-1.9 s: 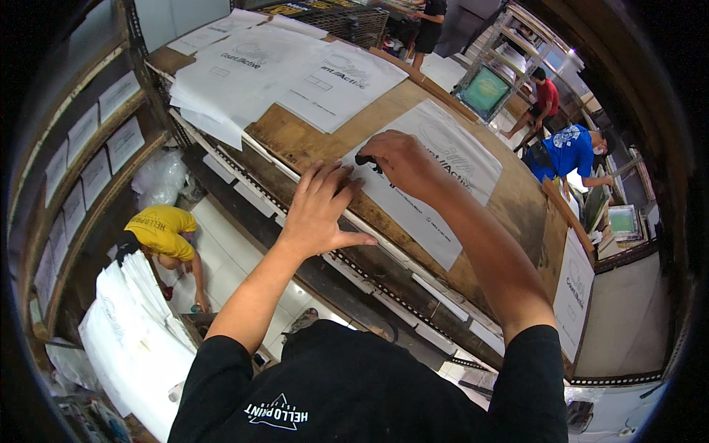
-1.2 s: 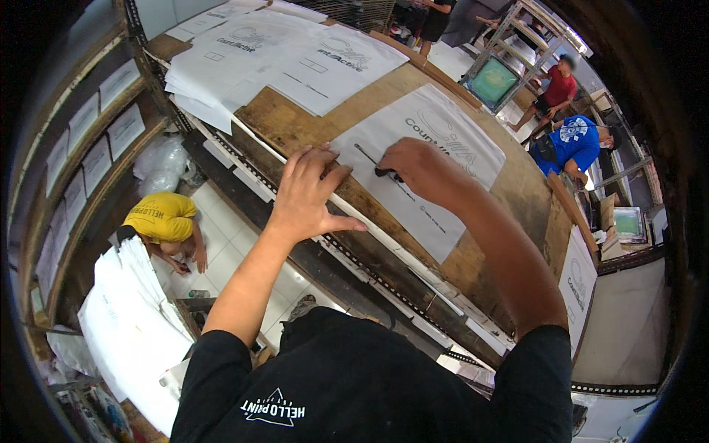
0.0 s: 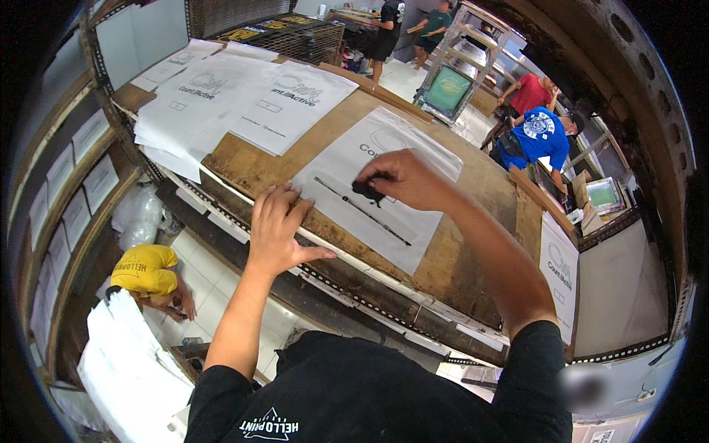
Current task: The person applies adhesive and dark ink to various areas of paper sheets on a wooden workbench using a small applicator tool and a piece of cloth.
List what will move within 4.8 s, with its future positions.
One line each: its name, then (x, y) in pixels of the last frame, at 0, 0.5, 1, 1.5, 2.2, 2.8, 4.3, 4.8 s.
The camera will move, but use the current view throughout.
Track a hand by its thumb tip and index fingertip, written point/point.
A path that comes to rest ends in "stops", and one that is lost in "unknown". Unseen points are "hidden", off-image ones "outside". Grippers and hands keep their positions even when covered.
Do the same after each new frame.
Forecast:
small black cloth: (368, 190) (357, 159) (323, 180) (339, 196) (406, 247) (416, 216) (424, 192) (391, 185)
right hand: (373, 186)/(360, 181) (359, 158)/(349, 149) (335, 173)/(322, 172) (346, 191)/(338, 192) (414, 248)/(402, 245) (422, 220)/(413, 208) (428, 195)/(425, 181) (395, 186)/(396, 180)

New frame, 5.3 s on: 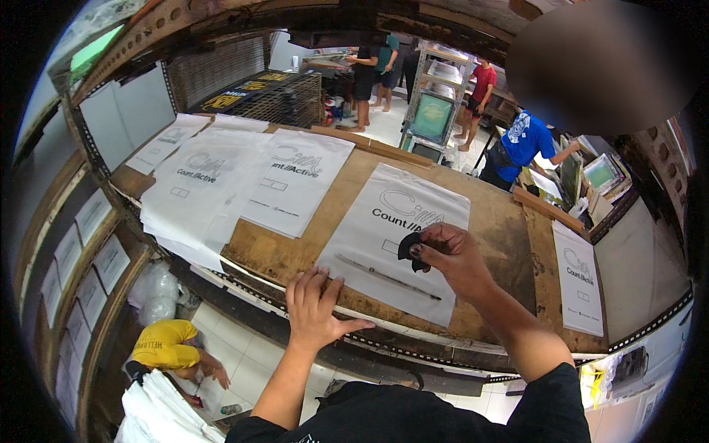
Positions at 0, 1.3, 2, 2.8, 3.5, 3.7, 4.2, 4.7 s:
small black cloth: (411, 250) (418, 262) (407, 260) (400, 259) (406, 257) (408, 253) (386, 245) (342, 250)
right hand: (415, 248)/(414, 244) (421, 260)/(420, 256) (410, 257)/(408, 254) (403, 258)/(404, 254) (410, 254)/(409, 250) (412, 250)/(412, 247) (390, 244)/(396, 242) (343, 249)/(343, 242)

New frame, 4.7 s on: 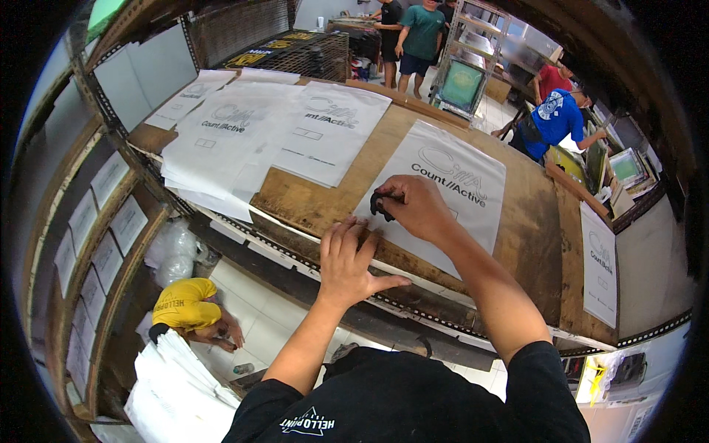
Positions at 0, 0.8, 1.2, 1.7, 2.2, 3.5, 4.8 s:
small black cloth: (379, 204) (404, 222) (456, 255) (392, 201) (373, 196) (455, 233) (463, 237)
right hand: (380, 202)/(381, 195) (411, 220)/(407, 214) (463, 255)/(457, 251) (397, 201)/(396, 191) (378, 198)/(373, 192) (461, 233)/(456, 223) (470, 234)/(465, 224)

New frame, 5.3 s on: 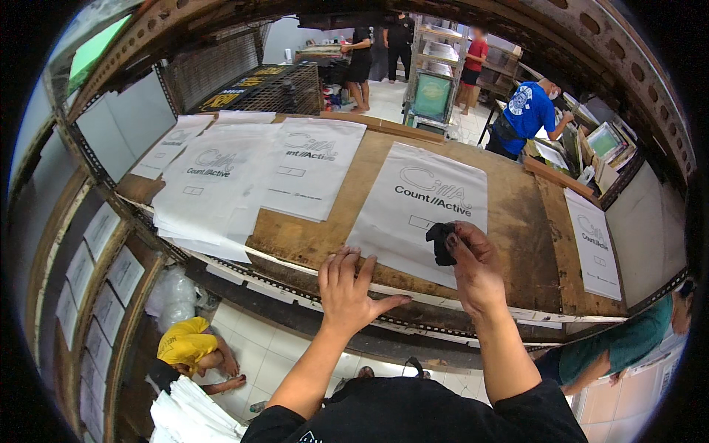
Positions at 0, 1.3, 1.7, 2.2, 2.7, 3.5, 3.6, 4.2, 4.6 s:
small black cloth: (441, 241) (451, 247) (446, 243) (445, 239) (444, 245) (453, 255) (455, 254) (499, 244) (490, 242)
right hand: (449, 240)/(444, 229) (457, 246)/(451, 236) (454, 240)/(447, 231) (453, 235)/(447, 224) (453, 243)/(447, 232) (461, 253)/(456, 241) (462, 252)/(457, 241) (504, 245)/(497, 233) (500, 245)/(494, 233)

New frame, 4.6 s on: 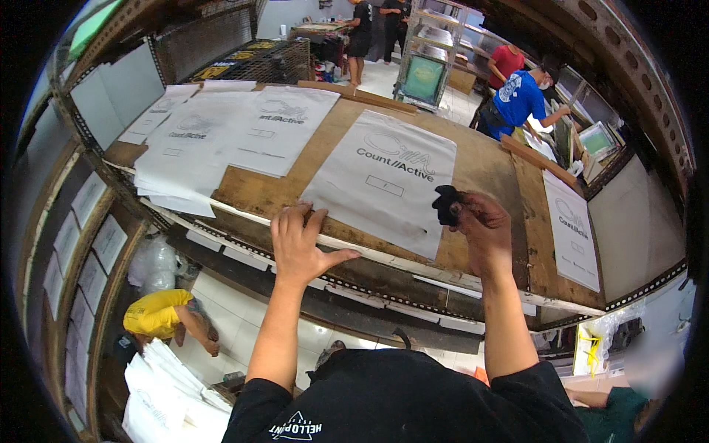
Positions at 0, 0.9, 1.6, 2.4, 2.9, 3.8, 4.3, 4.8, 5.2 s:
small black cloth: (446, 205) (420, 230) (417, 236) stops
right hand: (457, 208)/(452, 197) (436, 236)/(435, 225) (433, 248)/(431, 237) stops

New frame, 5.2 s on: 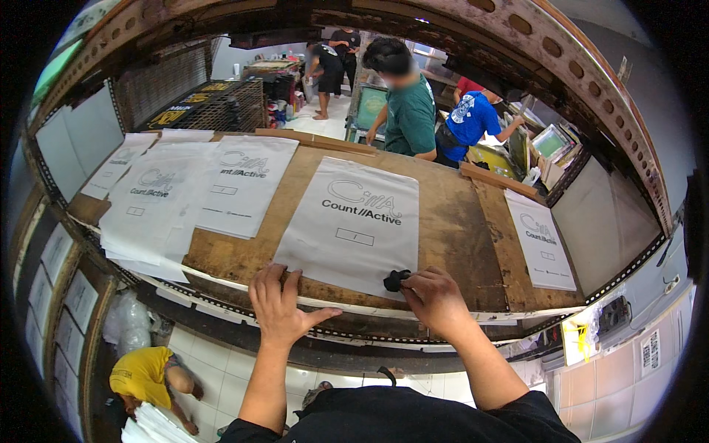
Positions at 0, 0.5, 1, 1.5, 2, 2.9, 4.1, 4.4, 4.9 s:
small black cloth: (395, 280) (396, 280) (395, 280) (395, 281) (395, 281) (395, 280) (393, 280) (387, 280) (319, 259)
left hand: (339, 309)/(295, 275) (339, 309)/(296, 274) (339, 309)/(295, 273) (339, 309)/(296, 274) (339, 310)/(295, 274) (334, 313)/(288, 269) (419, 324)/(399, 305) (417, 320)/(402, 306) (418, 320)/(406, 304)
right hand: (408, 293)/(406, 285) (408, 292)/(409, 286) (409, 291)/(409, 286) (409, 293)/(407, 286) (408, 293)/(409, 289) (408, 290)/(409, 284) (410, 289)/(406, 284) (407, 287)/(401, 283) (338, 262)/(332, 257)

